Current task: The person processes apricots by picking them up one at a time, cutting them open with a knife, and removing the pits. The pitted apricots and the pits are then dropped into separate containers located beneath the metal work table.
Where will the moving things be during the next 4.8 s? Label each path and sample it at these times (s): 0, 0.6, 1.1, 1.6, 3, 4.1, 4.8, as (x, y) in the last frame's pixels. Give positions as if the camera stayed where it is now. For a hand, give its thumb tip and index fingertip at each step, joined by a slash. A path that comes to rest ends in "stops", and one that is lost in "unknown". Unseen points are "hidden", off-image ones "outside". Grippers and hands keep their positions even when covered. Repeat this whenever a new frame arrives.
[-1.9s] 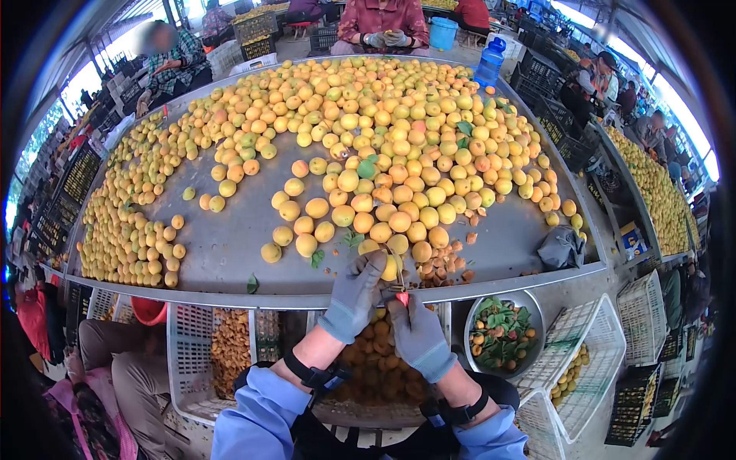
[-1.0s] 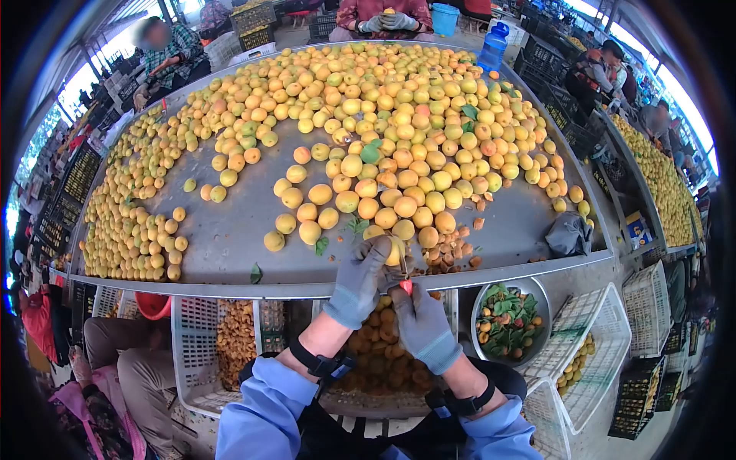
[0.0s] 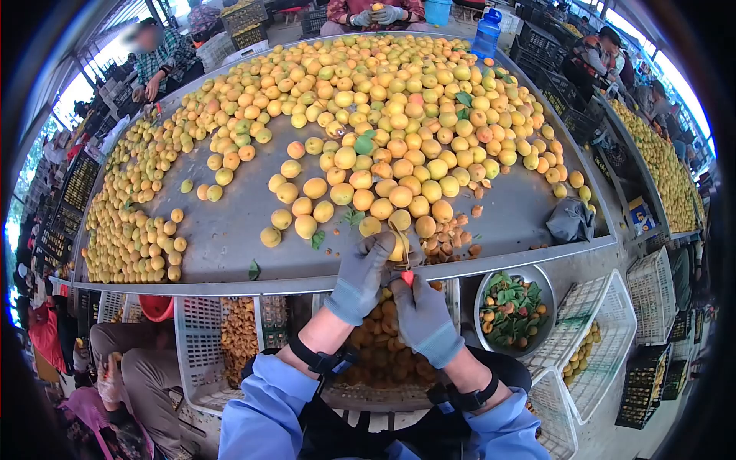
red-handled knife: (407, 273) (410, 273) (406, 274) (438, 249) (428, 257) (452, 257) (454, 252)
yellow apricot: (397, 247) (400, 249) (401, 251) (406, 259) (410, 261) (410, 261) (424, 260)
gray work glove: (425, 320) (423, 322) (419, 321) (452, 297) stops
gray work glove: (360, 279) (360, 281) (370, 291) (366, 292) (355, 280) (384, 301) (327, 264)
left hand: (387, 236)/(402, 239) (392, 241)/(409, 244) (392, 243)/(406, 252) (389, 244)/(410, 260) (405, 261)/(415, 246) (412, 264)/(417, 259) (362, 234)/(342, 209)
right hand: (394, 286)/(394, 290) (396, 285)/(403, 289) (392, 289)/(406, 290) (417, 261)/(421, 251) (405, 277)/(413, 246) (423, 260)/(423, 254) (449, 245)/(429, 251)

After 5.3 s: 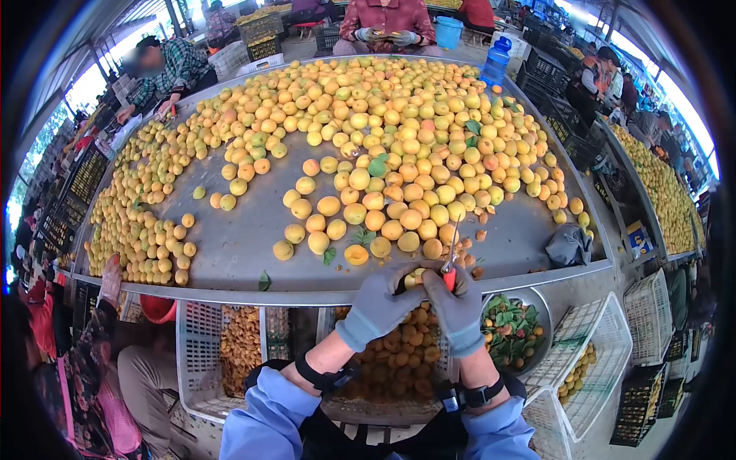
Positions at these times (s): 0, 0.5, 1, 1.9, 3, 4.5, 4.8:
red-handled knife: (450, 270) (482, 266) (515, 283) (509, 285) (449, 276) (448, 275) (475, 275)
yellow apricot: (414, 278) (413, 275) (437, 307) (425, 309) (404, 282) hidden hidden
gray work glove: (458, 310) (477, 307) (487, 305) (473, 307) (462, 304) (466, 307) (485, 312)
gray work glove: (378, 307) (377, 302) (399, 322) (399, 323) (377, 303) (333, 275) (332, 274)
left hand: (425, 288)/(420, 260) (407, 267)/(424, 262) (430, 293)/(449, 299) (429, 305)/(429, 299) (402, 269)/(406, 276) (356, 263)/(352, 243) (357, 262)/(350, 249)
right hand: (428, 273)/(428, 266) (463, 258)/(455, 263) (483, 271)/(483, 296) (481, 272)/(474, 299) (434, 269)/(435, 260) (439, 283)/(444, 263) (460, 280)/(464, 267)

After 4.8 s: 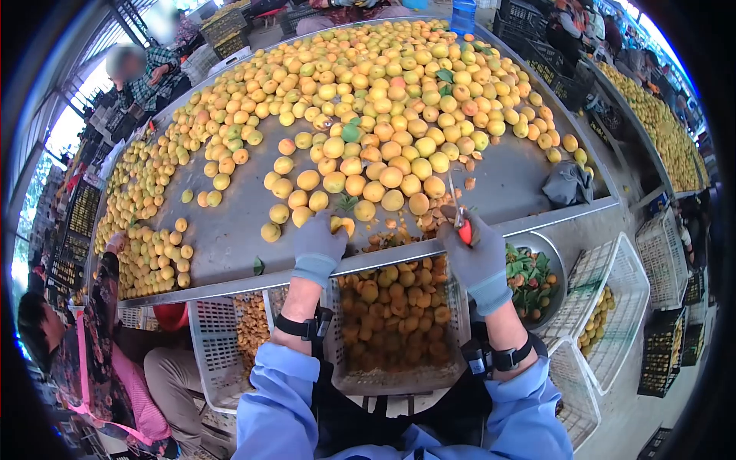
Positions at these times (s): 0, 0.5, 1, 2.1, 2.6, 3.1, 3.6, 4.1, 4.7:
red-handled knife: (461, 223) (472, 221) (440, 244) (440, 214) stops
apricot half: (343, 227) (395, 295) hidden hidden hidden hidden hidden hidden hidden
gray work glove: (478, 262) (483, 248) (470, 246) (474, 291) (440, 304) (420, 308) (416, 328) (421, 337) (377, 313)
gray work glove: (319, 246) (369, 300) (359, 355) (257, 417) (315, 362) (335, 345) (321, 340) (329, 363) (301, 301)
left hand: (341, 230)/(332, 218) (389, 295)/(384, 287) (392, 346)/(387, 328) (266, 395)/(278, 394) (326, 331)/(352, 319) (328, 300)/(348, 300) (318, 294)/(334, 289) (347, 315)/(370, 315) (285, 258)/(298, 260)
right hand: (444, 231)/(448, 216) (456, 222)/(455, 212) (431, 239)/(421, 232) (454, 290)/(431, 273) (467, 309)/(374, 270) (442, 308)/(362, 274) (418, 372)/(349, 323) (410, 354)/(360, 315) (361, 390)/(359, 371)

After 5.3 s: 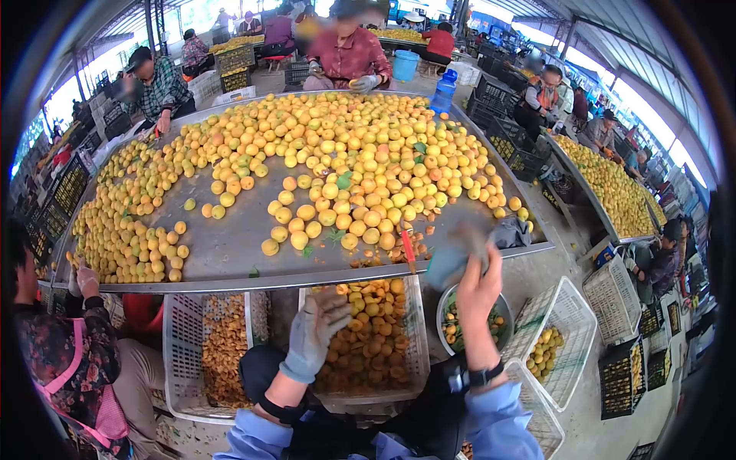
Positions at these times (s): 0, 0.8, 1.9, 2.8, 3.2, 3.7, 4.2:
gray work glove: (457, 255) (429, 229) stops
gray work glove: (314, 333) (353, 329) (372, 345) (381, 352) (404, 322) (301, 220) (301, 220)
left hand: (305, 298)/(334, 290) (337, 300)/(378, 284) (389, 327)/(425, 313) (418, 359)/(419, 352) (384, 355)/(381, 324) (381, 290)/(386, 279) (407, 322)/(410, 314)
right hand: (471, 255)/(484, 239) (409, 296)/(402, 297) (413, 316)/(408, 313) (430, 323)/(423, 334) (426, 301)/(418, 316) (523, 231)/(527, 228) (527, 232)/(527, 226)

